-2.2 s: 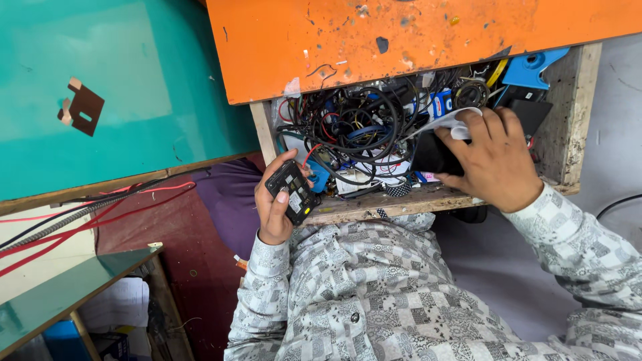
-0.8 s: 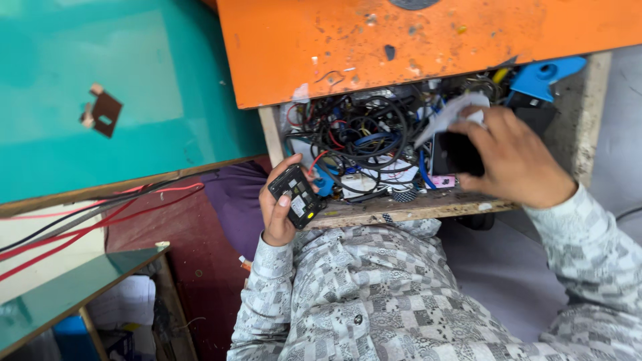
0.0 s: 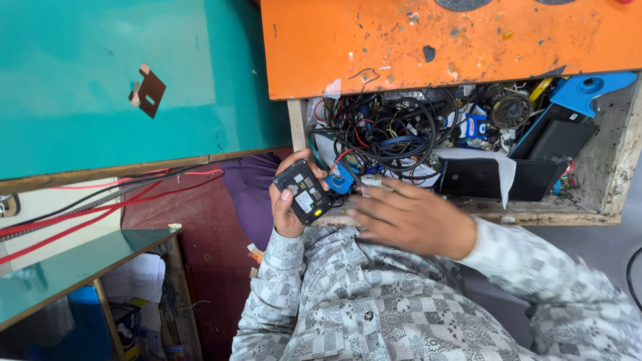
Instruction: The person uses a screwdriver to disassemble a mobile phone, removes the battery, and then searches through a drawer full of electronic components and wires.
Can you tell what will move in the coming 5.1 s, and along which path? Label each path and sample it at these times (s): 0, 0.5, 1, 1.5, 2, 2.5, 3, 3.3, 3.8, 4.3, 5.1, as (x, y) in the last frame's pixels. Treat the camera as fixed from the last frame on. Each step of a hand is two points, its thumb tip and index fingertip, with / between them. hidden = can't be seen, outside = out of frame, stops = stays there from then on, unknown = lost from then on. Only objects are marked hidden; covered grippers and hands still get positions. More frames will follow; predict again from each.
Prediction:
black mobile phone: (303, 192) (308, 184) (349, 180) (356, 174) (360, 172) (356, 177) (342, 182) (350, 178) (356, 183) (354, 178) (327, 144)
white paper sheet: (487, 162) (487, 162) (526, 126) (411, 156) (412, 155) (384, 171) (357, 174) (362, 177) (399, 160) stops
bundle of black cables: (391, 130) (407, 127) (401, 141) (362, 127) (362, 133) (352, 139) (345, 139) (342, 137) (348, 149) (343, 147) (363, 156)
orange toothbrush: hidden outside outside outside outside outside outside outside outside outside (478, 161)
left hand: (287, 190)/(305, 153) (293, 177)/(311, 142) (345, 171)/(359, 136) (357, 171)/(369, 137) (367, 180)/(378, 147) (362, 185)/(374, 153) (344, 183)/(353, 153) (356, 186)/(363, 154) (365, 192)/(372, 158) (361, 189)/(370, 154) (311, 125)/(333, 94)
right hand: (370, 230)/(360, 204) (406, 199)/(391, 184) (429, 171)/(469, 135) (354, 205)/(363, 168) (424, 189)/(411, 161) (392, 195)/(393, 162) (357, 213)/(354, 184) (374, 213)/(368, 188) (478, 84)/(454, 82) (550, 10)/(573, 2) (519, 129)/(525, 112)

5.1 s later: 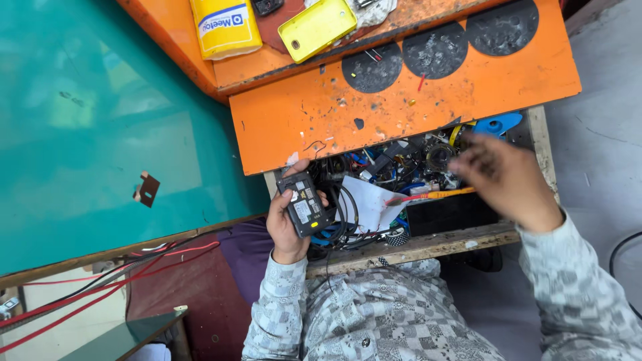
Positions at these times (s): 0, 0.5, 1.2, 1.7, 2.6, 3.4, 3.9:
black mobile phone: (304, 203) (313, 199) (308, 197) (309, 182) (282, 187) (302, 200) (296, 216)
orange sliding shelf: (403, 90) (403, 90) (403, 90) (418, 78) (404, 44) (376, 52) (376, 52)
metal tweezers: (373, 55) (377, 55) (469, 97) hidden hidden hidden hidden
flat yellow Meetoo box: hidden hidden hidden hidden (409, 91) (437, 106) (437, 106)
gold precision screwdriver: hidden hidden hidden hidden (337, 110) (366, 119) (389, 126)
left hand: (288, 190)/(303, 161) (301, 187)/(306, 150) (297, 187)/(302, 149) (294, 168)/(303, 139) (268, 177)/(280, 146) (290, 190)/(293, 159) (277, 203)/(298, 173)
right hand: (454, 167)/(457, 152) (379, 67)/(395, 59) (482, 121)/(498, 129) (432, 141)/(458, 122) (408, 71)/(423, 73) (338, 121)/(338, 118) (425, 129)/(421, 116)

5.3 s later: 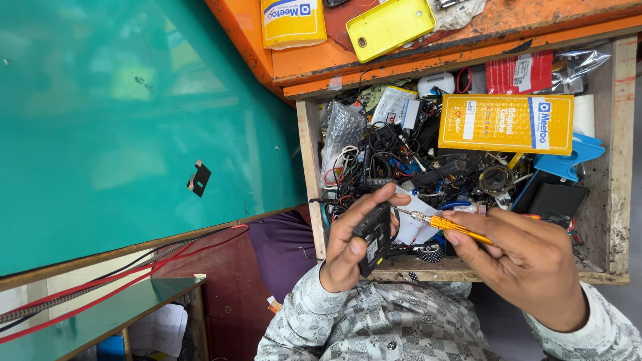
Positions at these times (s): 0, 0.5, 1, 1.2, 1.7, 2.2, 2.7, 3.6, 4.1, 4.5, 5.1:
black mobile phone: (373, 238) (374, 230) (365, 238) (362, 242) (360, 251) (360, 251) (344, 235) (437, 251) (398, 221) (398, 219) (395, 225)
white paper sheet: (413, 216) (413, 216) (413, 216) (413, 216) (413, 216) (413, 216) (413, 216) (413, 216) (369, 190) (368, 191) (377, 192)
gold precision screwdriver: (453, 228) (444, 237) (428, 244) (425, 247) (407, 245) (417, 250) (438, 229) (368, 162) stops
small round yellow tin: (516, 159) (516, 159) (516, 159) (516, 159) (516, 159) (516, 159) (516, 159) (520, 161) (436, 190) (446, 188) (446, 188)
black round disc: (480, 151) (480, 151) (480, 151) (480, 151) (480, 151) (480, 151) (480, 151) (480, 151) (480, 151) (463, 162) (452, 183)
left hand: (359, 242)/(390, 185) (373, 254)/(388, 194) (363, 257)/(375, 205) (361, 259)/(369, 209) (356, 265)/(366, 219) (360, 265)/(368, 216) (339, 245)/(346, 201) (436, 266)/(445, 224) (385, 231)/(402, 193) (389, 231)/(404, 192) (402, 234)/(405, 197)
right hand: (449, 236)/(449, 211) (431, 251)/(437, 221) (419, 248)/(417, 230) (418, 250)/(408, 233) (411, 258)/(398, 241) (412, 254)/(409, 238) (421, 227)/(420, 207) (489, 188)/(502, 185) (424, 223)/(423, 213) (486, 177)/(487, 165) (505, 186)/(520, 169)

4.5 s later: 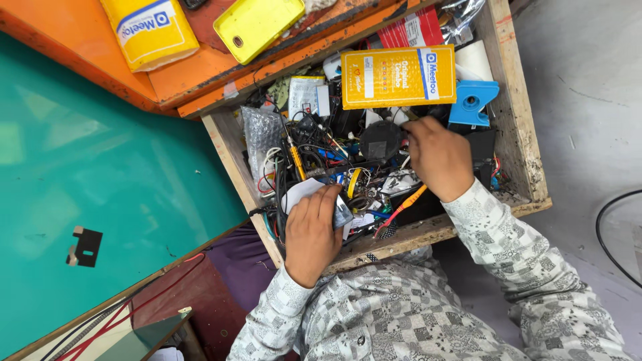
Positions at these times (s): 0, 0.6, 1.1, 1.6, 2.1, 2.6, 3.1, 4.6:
black mobile phone: (340, 212) (333, 223) (320, 226) (327, 230) (330, 224) (304, 235) (326, 225) (328, 236)
white paper sheet: (303, 193) (307, 195) (310, 203) (310, 203) (310, 203) (310, 203) (323, 204) (298, 214)
black and green screwdriver: hidden (427, 138) (411, 172) (406, 209) (405, 210) (361, 177) (304, 145) (304, 145)
black round disc: (381, 140) (381, 160) stops
left hand: (336, 225)/(337, 185) (344, 229)/(334, 194) (344, 233)/(334, 191) (299, 223)/(342, 181) (318, 234)/(342, 184) (285, 240)/(303, 193) (342, 236)/(330, 192) (348, 237)/(331, 205)
right hand: (413, 143)/(411, 132) (429, 151)/(436, 130) (413, 190)/(414, 166) (390, 217)/(391, 197) (391, 219)/(388, 198) (361, 186)/(356, 168) (384, 180)/(390, 149) (380, 183)/(395, 152)

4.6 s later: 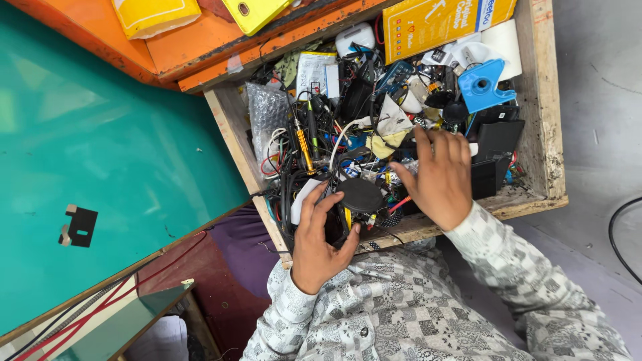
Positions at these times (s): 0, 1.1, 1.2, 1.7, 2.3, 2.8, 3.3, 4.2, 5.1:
pale yellow paper scrap: (384, 143) (343, 195) (354, 164) (359, 168) (351, 205) stops
blue and white battery: (332, 80) (332, 80) (332, 80) (332, 80) (336, 99) (365, 174) (375, 104) stops
crumpled stained yellow scrap: (288, 68) (288, 68) (288, 68) (288, 68) (288, 68) (288, 68) (288, 68) (367, 123) hidden
right hand: (391, 171)/(409, 138) (359, 218)/(348, 189) (358, 201)/(358, 153) (367, 181)/(385, 129) (338, 146)/(348, 94) (358, 189)/(375, 158) (339, 154)/(338, 107) (398, 154)/(387, 133) (356, 164)/(364, 132)

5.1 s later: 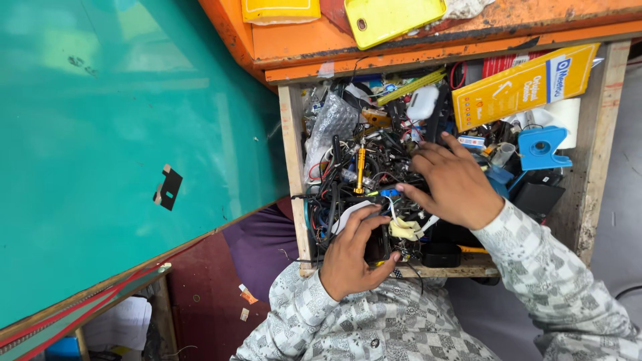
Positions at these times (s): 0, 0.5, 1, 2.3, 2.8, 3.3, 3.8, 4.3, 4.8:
bubble wrap packet: (332, 122) (332, 122) (323, 153) (355, 96) stops
left hand: (396, 255)/(385, 217) (396, 256)/(384, 217) (396, 256)/(385, 218) (396, 260)/(386, 220) (400, 269)/(392, 227) (400, 269)/(392, 228) (401, 268)/(393, 227) (399, 264)/(391, 224) (400, 262)/(392, 224)
right hand: (402, 189)/(415, 162) (392, 172)/(396, 145) (353, 143)/(347, 137) (384, 157)/(378, 139) (404, 203)/(390, 184) (403, 210)/(392, 189) (400, 190)/(399, 168) (364, 159)/(362, 131) (444, 128)/(453, 89)

